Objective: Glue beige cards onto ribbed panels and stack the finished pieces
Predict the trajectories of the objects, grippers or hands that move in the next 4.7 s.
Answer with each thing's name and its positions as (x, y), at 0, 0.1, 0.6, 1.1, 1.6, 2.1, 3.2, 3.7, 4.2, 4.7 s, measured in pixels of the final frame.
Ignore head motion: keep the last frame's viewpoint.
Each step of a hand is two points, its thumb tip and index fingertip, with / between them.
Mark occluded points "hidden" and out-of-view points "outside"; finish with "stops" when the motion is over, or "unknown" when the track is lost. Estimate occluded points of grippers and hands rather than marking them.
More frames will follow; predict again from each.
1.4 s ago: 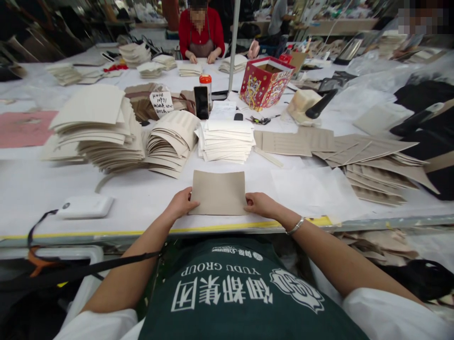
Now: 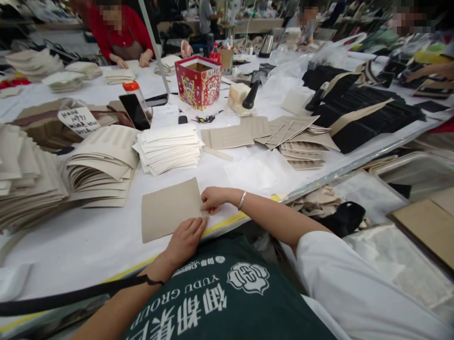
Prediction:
left hand: (200, 232)/(208, 221) (200, 231)/(208, 220) (205, 224)/(207, 218) (209, 224)/(209, 213) (204, 215)/(205, 214) (204, 213)/(205, 212) (195, 210)/(198, 202) (175, 243)/(184, 230) (158, 247)/(164, 234) (174, 227)/(173, 224)
right hand: (203, 212)/(206, 212) (200, 209)/(206, 209) (204, 205)/(206, 203) (204, 203)/(205, 202) (203, 196)/(204, 197) (202, 191)/(202, 192) (200, 181)/(196, 174) (192, 237)/(187, 234) (193, 230)/(185, 225) (180, 225)/(175, 223)

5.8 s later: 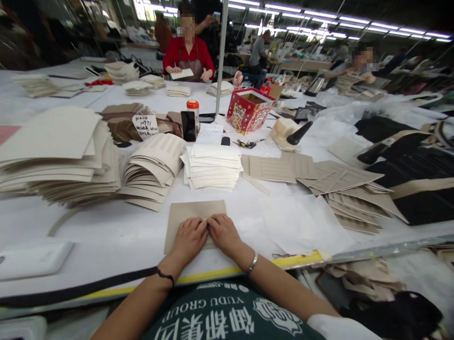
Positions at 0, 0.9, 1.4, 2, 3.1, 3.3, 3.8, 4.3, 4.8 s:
beige card: (197, 223) (199, 225) (197, 227) (202, 226) (199, 224) (201, 226) (202, 236) stops
flat cream scraper stick: (256, 184) (256, 184) (256, 184) (256, 184) (256, 184) (256, 184) (246, 181) (204, 200) (232, 208)
left hand: (204, 231)/(205, 225) (188, 217)/(187, 216) (198, 216)/(198, 208) (191, 216)/(184, 205) (203, 223)/(192, 205) (195, 226)/(184, 209) (193, 242)/(190, 220) (187, 225)/(192, 214) (187, 224)/(191, 214)
right hand: (210, 228)/(207, 224) (210, 217)/(209, 213) (206, 213)/(205, 211) (229, 231)/(221, 222) (226, 243)/(222, 231) (238, 244)/(230, 234) (257, 187)/(255, 183) (195, 204)/(195, 205) (223, 212)/(222, 213)

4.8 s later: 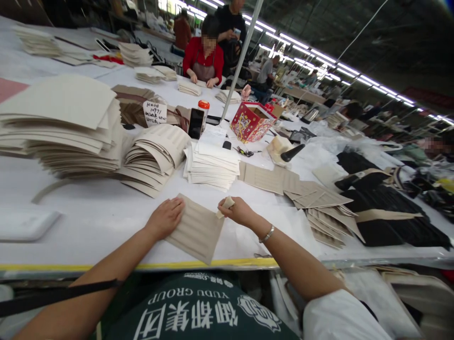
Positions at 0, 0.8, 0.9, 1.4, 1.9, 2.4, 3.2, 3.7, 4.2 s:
flat cream scraper stick: (226, 206) (223, 205) (210, 197) (225, 206) (199, 200) (214, 209) (198, 206) (189, 209) (190, 214)
right hand: (218, 207)/(217, 208) (216, 204)/(214, 206) (203, 200)/(201, 201) (218, 213)/(218, 215) (193, 204)/(191, 205) (206, 215)/(205, 216) (192, 215)/(192, 214) (184, 218)/(184, 218) (185, 222)/(185, 222)

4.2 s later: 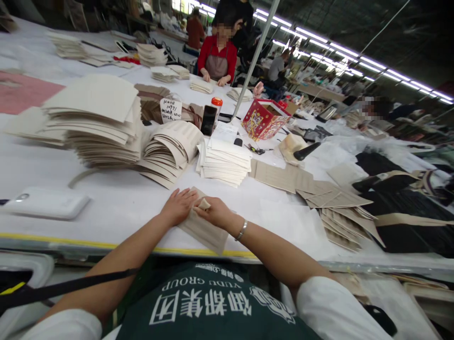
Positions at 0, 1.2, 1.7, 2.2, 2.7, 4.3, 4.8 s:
beige card: (203, 222) (207, 220) (207, 220) (207, 219) (208, 214) (207, 210) (251, 197)
flat cream scraper stick: (203, 204) (202, 219) (194, 220) (191, 231) (255, 203) (264, 211) (351, 211)
left hand: (190, 204)/(198, 196) (191, 204)/(198, 197) (192, 205)/(199, 197) (191, 203)/(198, 196) (190, 205)/(194, 195) (191, 216)/(196, 209) unknown
right hand: (199, 210)/(198, 211) (198, 223)/(198, 223) (192, 224)/(192, 225) (188, 229)/(188, 230) (243, 200)/(240, 203) (242, 213)/(240, 216) (290, 198)/(286, 206)

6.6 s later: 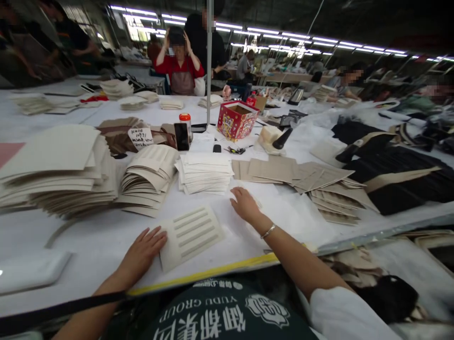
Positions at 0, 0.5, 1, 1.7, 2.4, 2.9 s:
cream ribbed panel: (190, 235) (203, 238) (202, 237) (182, 239) stops
white-backed card: hidden (203, 158) (202, 158) (203, 217) (208, 227) (210, 219)
left hand: (155, 247)/(169, 240) (188, 244)/(192, 223) (187, 236)/(189, 217) (184, 232)/(179, 222) (181, 249)/(191, 241) (186, 242)/(193, 235)
right hand: (231, 200)/(229, 191) (206, 173)/(205, 168) (203, 162)/(205, 166) (193, 245)/(195, 238) (188, 244)/(185, 250) (190, 239)/(187, 242)

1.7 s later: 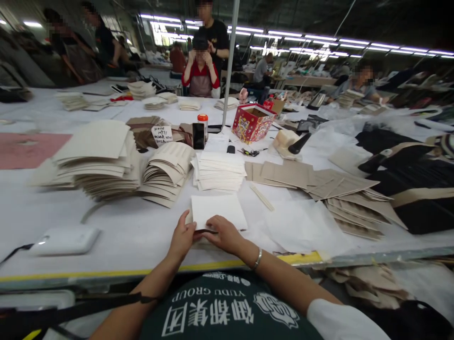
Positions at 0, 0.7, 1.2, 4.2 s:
white-backed card: (218, 212) (222, 221) (224, 214) (225, 223)
left hand: (199, 223)/(194, 214) (196, 238)/(205, 232) (201, 232)/(207, 227) (196, 219)/(198, 205)
right hand: (206, 236)/(208, 230) (202, 235)/(199, 240) (204, 230)/(201, 233) (348, 222)/(342, 221)

